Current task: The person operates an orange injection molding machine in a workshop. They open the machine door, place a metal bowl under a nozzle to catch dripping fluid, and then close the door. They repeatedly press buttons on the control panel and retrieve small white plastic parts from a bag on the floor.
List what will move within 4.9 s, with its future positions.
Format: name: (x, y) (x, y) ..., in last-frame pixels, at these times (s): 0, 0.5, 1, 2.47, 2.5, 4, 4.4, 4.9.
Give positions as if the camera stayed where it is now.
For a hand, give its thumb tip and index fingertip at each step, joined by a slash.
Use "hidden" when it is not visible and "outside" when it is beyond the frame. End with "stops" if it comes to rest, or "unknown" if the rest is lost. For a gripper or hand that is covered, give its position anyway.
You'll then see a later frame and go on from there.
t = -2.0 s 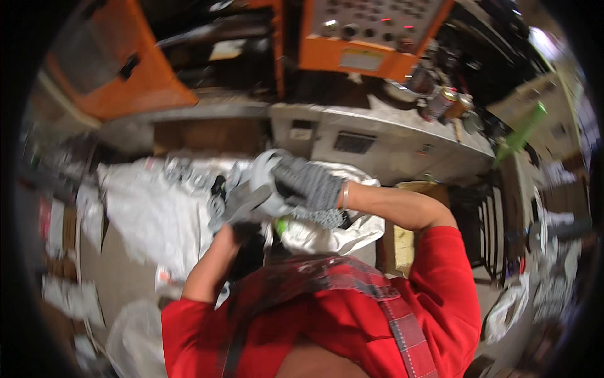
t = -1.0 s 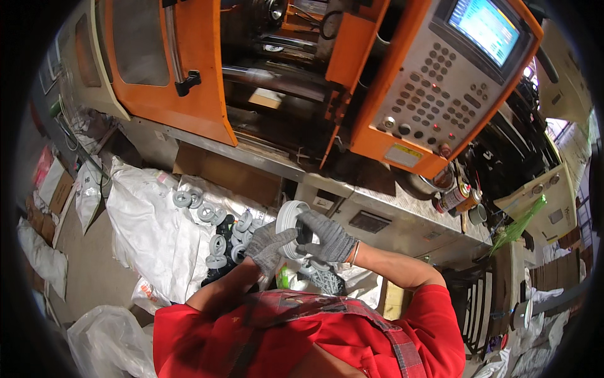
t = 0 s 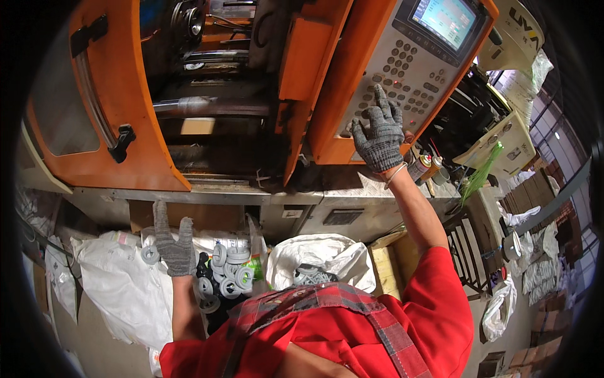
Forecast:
left hand: (185, 221)/(161, 203) (208, 155)/(196, 136) (233, 56)/(233, 56) (258, 22)/(255, 23) (257, 22)/(254, 24) (389, 186)/(390, 170) (413, 170)/(413, 140) (407, 150)/(408, 127)
right hand: (357, 120)/(366, 112) (384, 86)/(387, 73) (334, 22)/outside (321, 34)/outside (319, 34)/outside (403, 265)/(404, 264) (395, 252)/(393, 250) (402, 233)/(400, 232)

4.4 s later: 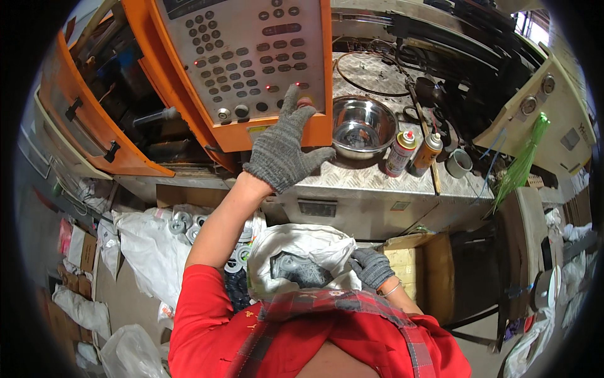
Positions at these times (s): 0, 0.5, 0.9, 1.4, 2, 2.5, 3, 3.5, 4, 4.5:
orange spray can with red straw: (426, 154) (426, 154) (426, 154) (426, 154) (426, 154) (424, 149) (420, 121) (418, 123) (424, 119) (424, 119)
left hand: (322, 152)/(309, 109) (321, 123)/(304, 91) (313, 121)/(298, 92) (303, 121)/(297, 91) (299, 114)/(295, 89) (296, 114)/(293, 93) (294, 120)/(292, 96) (289, 113)/(283, 96) (295, 117)/(293, 102) (346, 153)/(351, 164)
right hand: (351, 262)/(354, 258) (381, 239)/(382, 236) (380, 229)/(381, 229) (408, 202)/(409, 196) (419, 175)/(437, 160) (408, 162)/(427, 145) (407, 133)/(422, 122) (406, 133)/(419, 122) (403, 140)/(404, 137) (382, 141)/(389, 147)

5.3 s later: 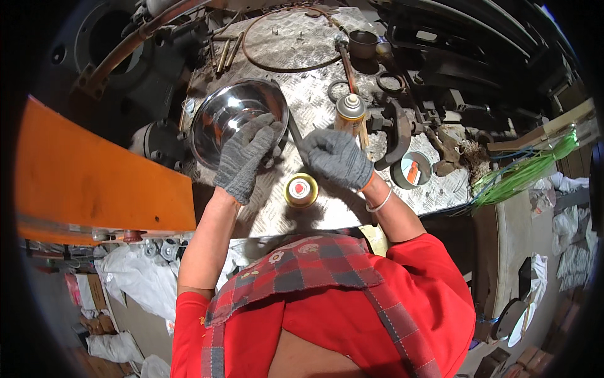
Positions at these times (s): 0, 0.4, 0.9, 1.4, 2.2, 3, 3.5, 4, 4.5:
thin metal rod: (283, 135) (236, 140) (205, 94) (188, 78) hidden hidden hidden hidden hidden
long flat dark metal bar: (294, 129) (294, 129) (296, 125) (276, 88) (233, 48) (194, 36) (192, 39) (195, 43) (204, 53)
left hand: (268, 130)/(270, 122) (226, 110)/(236, 111) (192, 78)/(198, 82) (163, 46)/(165, 47) (138, 59)/(140, 62) (104, 74)/(102, 77) (89, 82)/(85, 86) (88, 89)/(85, 94) (106, 72)/(107, 75)
right hand: (312, 153)/(306, 150) (312, 142)/(319, 137) (292, 131)/(301, 132) (273, 90)/(270, 93) (207, 73)/(200, 76) (189, 59)/(192, 52) (186, 57)/(191, 51) (184, 61)/(188, 57) (183, 68)/(187, 66)

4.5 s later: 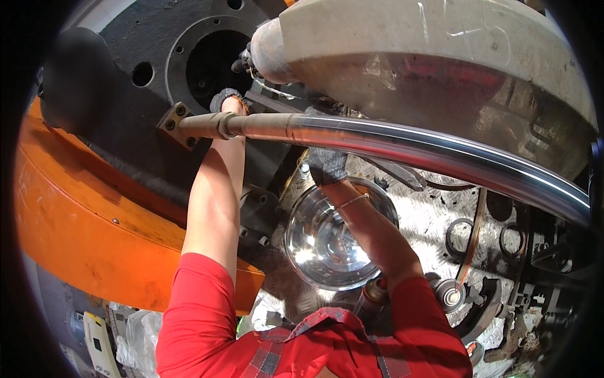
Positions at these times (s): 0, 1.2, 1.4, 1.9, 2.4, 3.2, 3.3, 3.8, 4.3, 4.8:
thin metal rod: hidden hidden hidden hidden hidden (289, 116) (314, 129) (348, 318) (346, 307) (313, 336)
long flat dark metal bar: (326, 134) (288, 106) (295, 118) (313, 128) (301, 113) (411, 265) (403, 256) (390, 291) (410, 286) (369, 329)
left hand: (210, 103)/(210, 110) (213, 89)/(217, 87) (206, 105)/(207, 108) (202, 110)/(202, 115) (209, 91)/(206, 86) (321, 145)/(316, 138) (346, 165)/(341, 159) (355, 313)/(353, 308) (361, 313)/(359, 295) (322, 341)/(325, 325)
right hand: (297, 143)/(304, 137) (295, 131)/(302, 132) (295, 134)/(302, 136) (294, 129)/(301, 134) (293, 129)/(299, 136) (406, 187)/(407, 187) (421, 192)/(423, 182) (426, 235)/(427, 225) (422, 253)/(426, 250) (376, 289)/(414, 275)

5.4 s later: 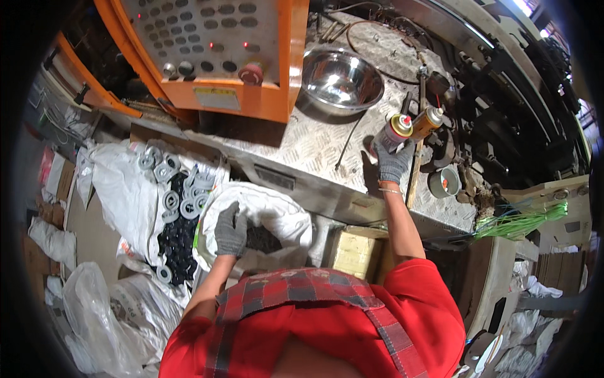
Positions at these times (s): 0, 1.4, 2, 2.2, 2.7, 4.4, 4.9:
left hand: (241, 216)/(234, 206) (111, 155)/(107, 149) (112, 65)/(109, 56) (139, 35)/(141, 28) outside outside outside
right hand: (375, 144)/(404, 138) (296, 71)/(330, 58) (317, 40)/(361, 26) (331, 32)/(379, 15) unknown

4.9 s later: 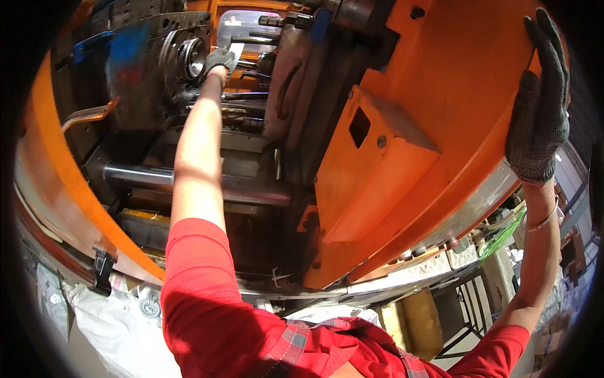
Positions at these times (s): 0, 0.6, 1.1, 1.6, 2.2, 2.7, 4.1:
grey plastic wheel: (233, 57) (200, 94) hidden hidden hidden hidden hidden
orange sliding machine door with window: (61, 208) (61, 208) (49, 176) (63, 163) (77, 189) (75, 188) (74, 174)
left hand: (236, 54)/(232, 53) (201, 102)/(197, 101) (74, 216)/(60, 227) (93, 190)/(86, 198) (100, 203)/(111, 230) (102, 208)/(113, 240) (103, 206)/(114, 237)
right hand: (534, 70)/(531, 29) (509, 59)/(523, 18) (493, 267)/(495, 258) (446, 221)/(437, 234) (448, 202)/(441, 211) stops

